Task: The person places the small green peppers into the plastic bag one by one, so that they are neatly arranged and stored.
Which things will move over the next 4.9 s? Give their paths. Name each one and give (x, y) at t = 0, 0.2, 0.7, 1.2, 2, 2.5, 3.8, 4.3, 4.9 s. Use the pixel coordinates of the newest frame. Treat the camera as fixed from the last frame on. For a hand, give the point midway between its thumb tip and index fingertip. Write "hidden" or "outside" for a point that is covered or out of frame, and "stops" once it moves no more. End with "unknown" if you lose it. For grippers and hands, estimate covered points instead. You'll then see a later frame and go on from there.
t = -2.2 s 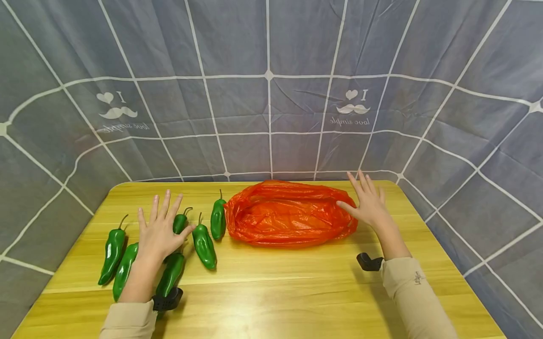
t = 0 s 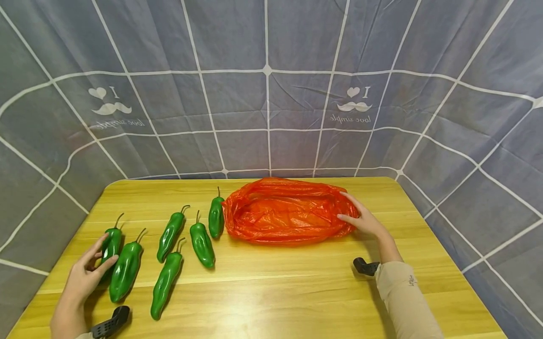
small green pepper: (110, 251) (111, 252) (112, 249) (103, 248) (155, 219) (199, 206) (274, 204) (289, 211) (301, 213)
left hand: (108, 244) (110, 245) (113, 243) (103, 241) (153, 215) (197, 204) (275, 202) (288, 206) (302, 208)

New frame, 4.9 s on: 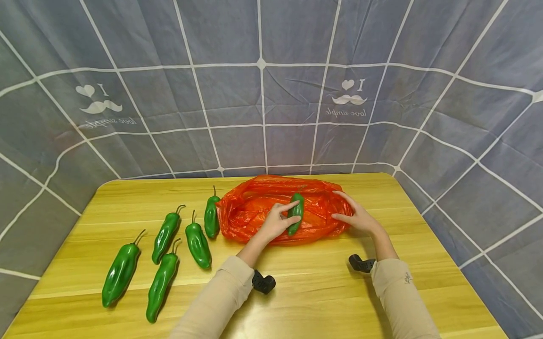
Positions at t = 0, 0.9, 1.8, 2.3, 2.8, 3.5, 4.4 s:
small green pepper: (295, 214) (307, 214) (316, 217) (317, 216) (319, 215) stops
left hand: (297, 209) (311, 210) (313, 212) (316, 211) (318, 211) (320, 215) (322, 214)

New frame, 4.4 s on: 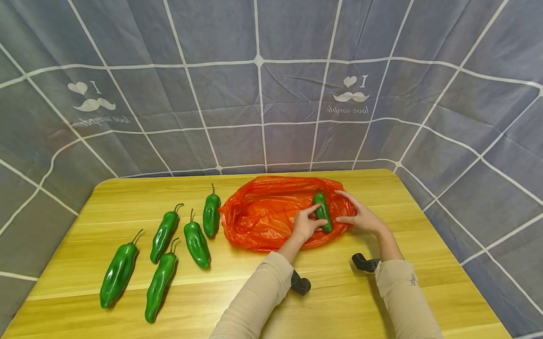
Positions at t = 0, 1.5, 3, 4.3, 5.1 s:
plump green pepper: (118, 273) (118, 273) (118, 273) (118, 273) (123, 288)
left hand: (322, 212) (318, 205) (198, 225) (103, 264) (120, 275)

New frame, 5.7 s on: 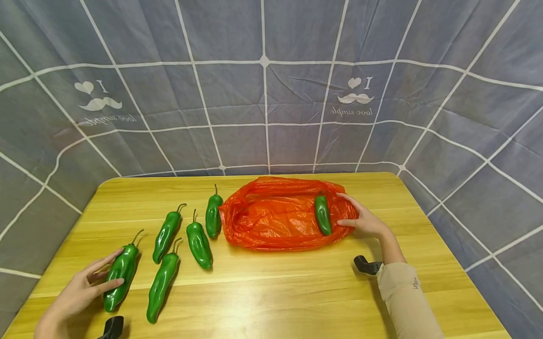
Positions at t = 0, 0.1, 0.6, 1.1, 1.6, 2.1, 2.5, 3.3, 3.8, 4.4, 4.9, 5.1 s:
plump green pepper: (120, 277) (121, 276) (126, 263) (146, 248) (172, 232) (200, 217) (229, 212) (287, 223) (296, 221) (306, 217) stops
left hand: (119, 263) (119, 262) (122, 252) (139, 239) (165, 224) (196, 207) (226, 202) (288, 215) (299, 214) (308, 210) stops

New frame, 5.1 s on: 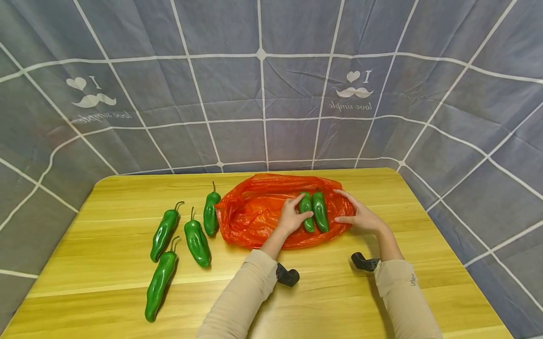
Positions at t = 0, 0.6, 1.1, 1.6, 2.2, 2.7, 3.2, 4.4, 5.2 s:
left hand: (307, 203) (309, 204) (305, 205) (306, 205) (303, 203) (299, 208) (275, 227) (161, 219) (150, 221)

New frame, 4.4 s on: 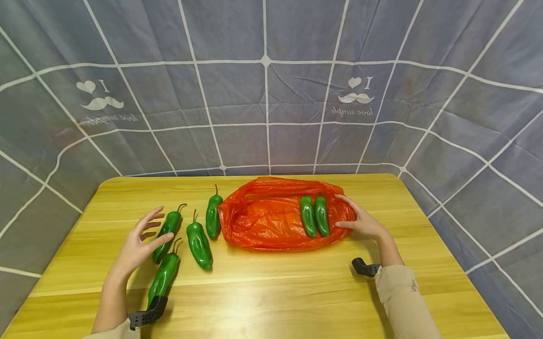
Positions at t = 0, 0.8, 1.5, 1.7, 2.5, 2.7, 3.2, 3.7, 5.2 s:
slender green pepper: (167, 235) (167, 235) (167, 235) (168, 234) (162, 234) (160, 233) (161, 228) (173, 224) (249, 214)
left hand: (164, 220) (153, 222) (161, 229) (161, 230) (157, 229) (156, 227) (155, 222) (167, 219) (248, 207)

